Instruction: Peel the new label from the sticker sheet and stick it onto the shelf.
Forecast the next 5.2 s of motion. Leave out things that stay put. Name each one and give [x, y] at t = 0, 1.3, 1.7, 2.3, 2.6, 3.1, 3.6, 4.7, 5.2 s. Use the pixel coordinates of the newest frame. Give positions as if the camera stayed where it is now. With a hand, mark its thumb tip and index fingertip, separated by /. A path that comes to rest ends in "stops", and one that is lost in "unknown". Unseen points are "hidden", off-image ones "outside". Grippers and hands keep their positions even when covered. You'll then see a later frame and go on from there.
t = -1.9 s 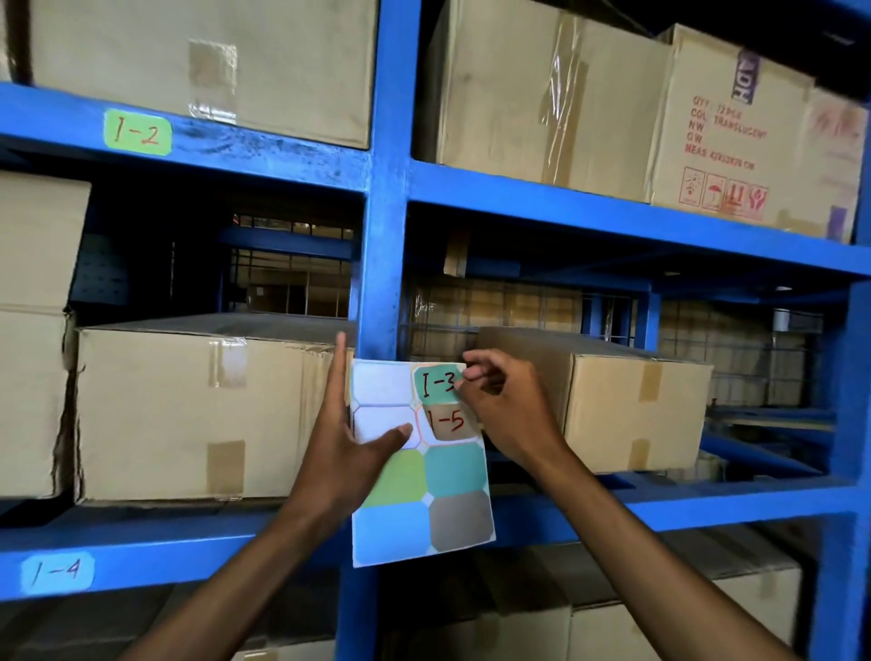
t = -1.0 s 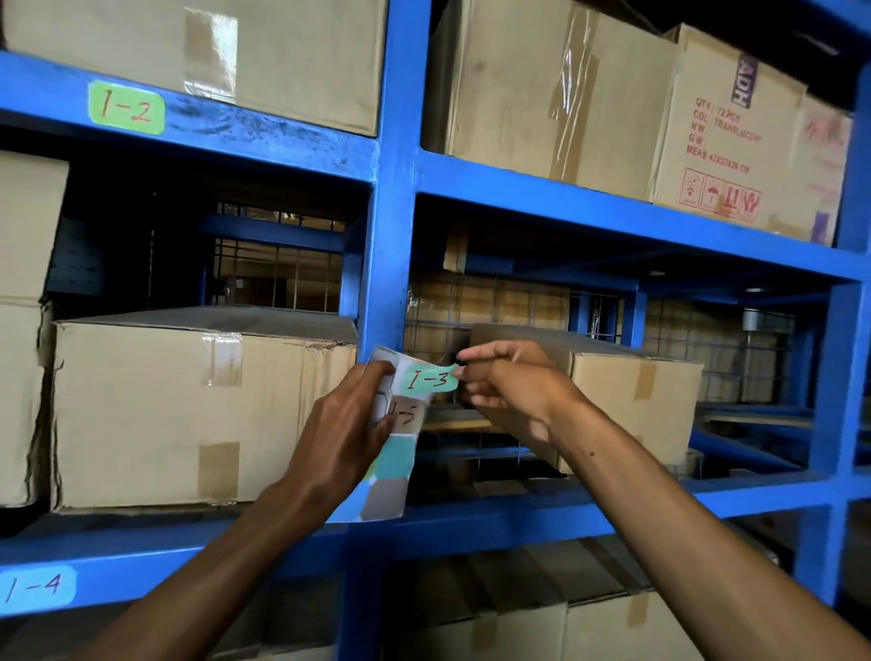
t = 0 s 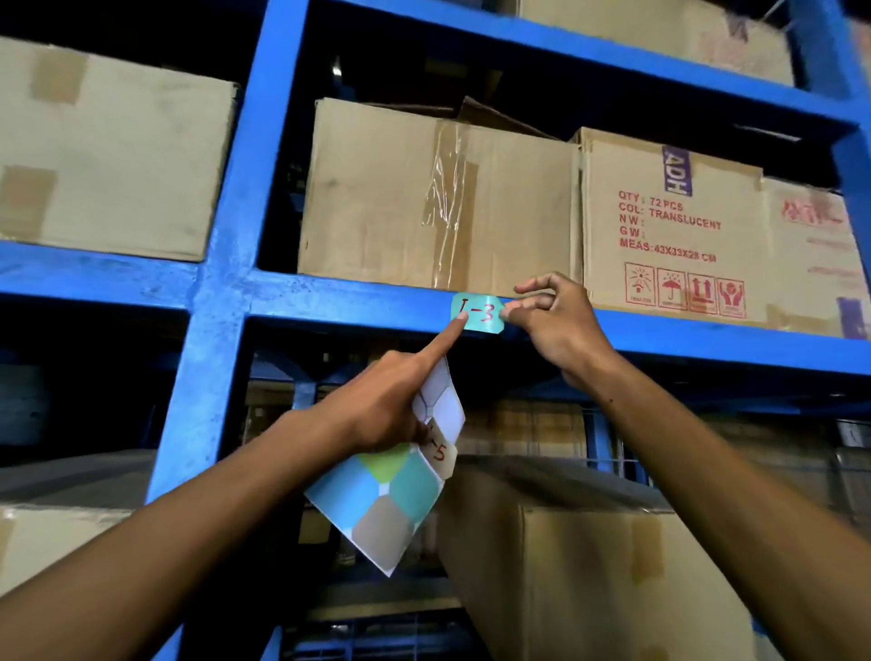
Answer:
multicolored sticker sheet: [397, 463] [382, 443] [369, 450] [382, 438] [400, 438] [391, 465] [410, 505] outside outside
beige I-5 label: [437, 448] hidden hidden hidden hidden hidden [448, 473] outside outside
left hand: [425, 419]/[463, 300] [408, 398]/[455, 295] [400, 394]/[453, 300] [405, 379]/[457, 290] [421, 386]/[465, 289] [409, 413]/[455, 309] [417, 471]/[345, 353] outside/[343, 639] outside
right hand: [502, 313]/[515, 292] [509, 306]/[503, 276] [519, 344]/[505, 289] [498, 354]/[470, 290] [527, 362]/[511, 295] [521, 381]/[505, 310] [478, 475]/[471, 446] outside outside

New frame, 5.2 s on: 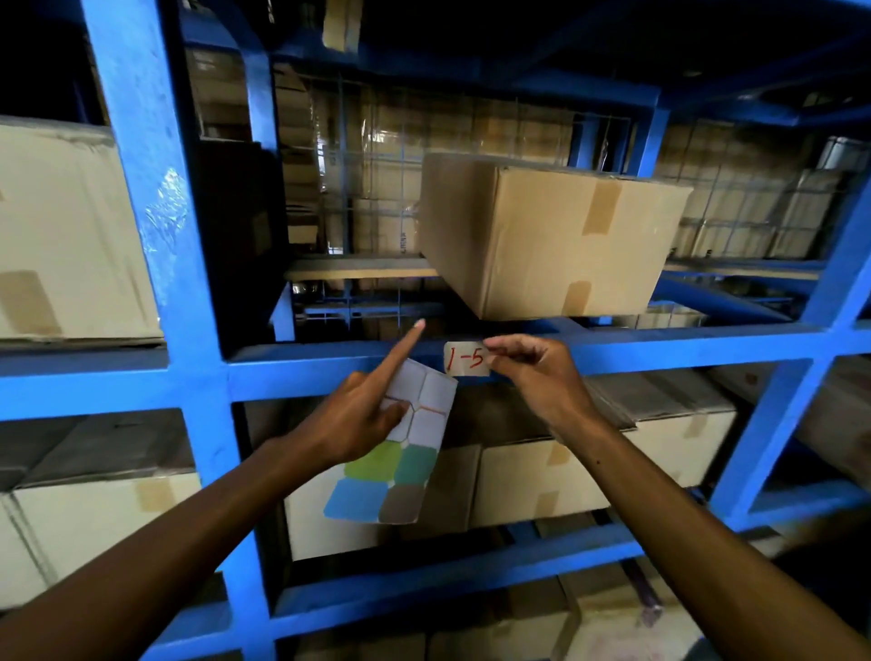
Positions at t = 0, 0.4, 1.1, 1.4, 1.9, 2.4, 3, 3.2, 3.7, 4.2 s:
multicolored sticker sheet: [399, 443] [393, 478] [377, 481] [349, 505] hidden hidden hidden [363, 509] [354, 511] [370, 510]
beige I-5 label: [467, 358] [460, 397] [463, 387] stops
left hand: [411, 393]/[413, 310] [408, 432]/[430, 368] [403, 420]/[446, 367] [409, 421]/[443, 371] [411, 418]/[451, 368] [405, 418]/[452, 368] [407, 423]/[447, 368] [409, 429]/[460, 378] [395, 429]/[449, 377] [402, 423]/[449, 373]
right hand: [491, 355]/[486, 339] [482, 393]/[477, 384] [483, 381]/[478, 371] [482, 382]/[480, 372] [487, 378]/[486, 370] [487, 377]/[486, 369] [487, 375]/[492, 395] [478, 370]/[499, 411] [494, 392]/[498, 378] [499, 425]/[498, 365]

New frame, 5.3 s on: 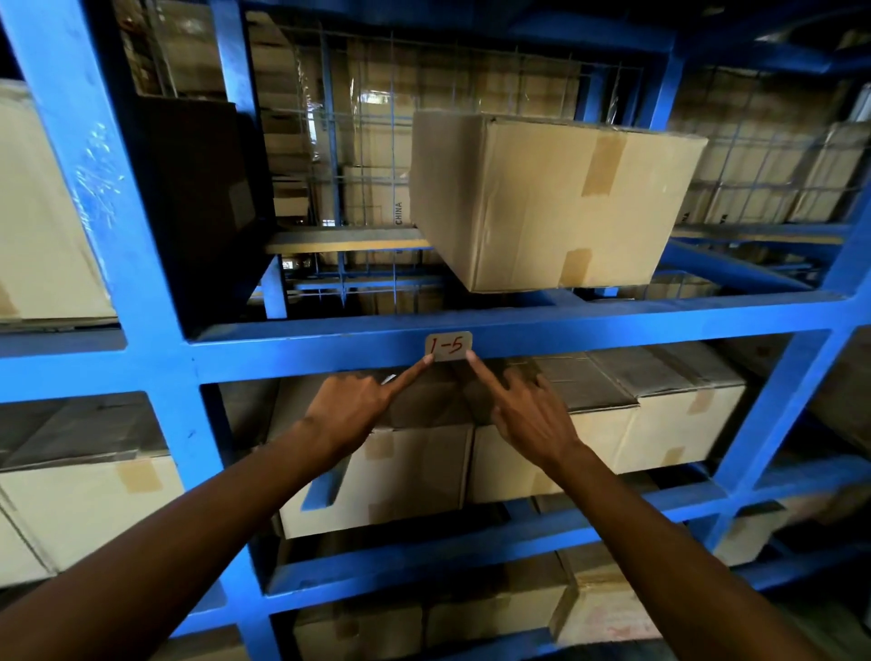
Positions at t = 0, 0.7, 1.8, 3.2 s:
multicolored sticker sheet: [325, 485] [341, 464] [353, 609] hidden
left hand: [374, 392]/[429, 344] [325, 423]/[308, 324] [295, 568]/[325, 489] unknown
right hand: [488, 404]/[476, 347] [440, 396]/[435, 400] [415, 644]/[424, 600] unknown

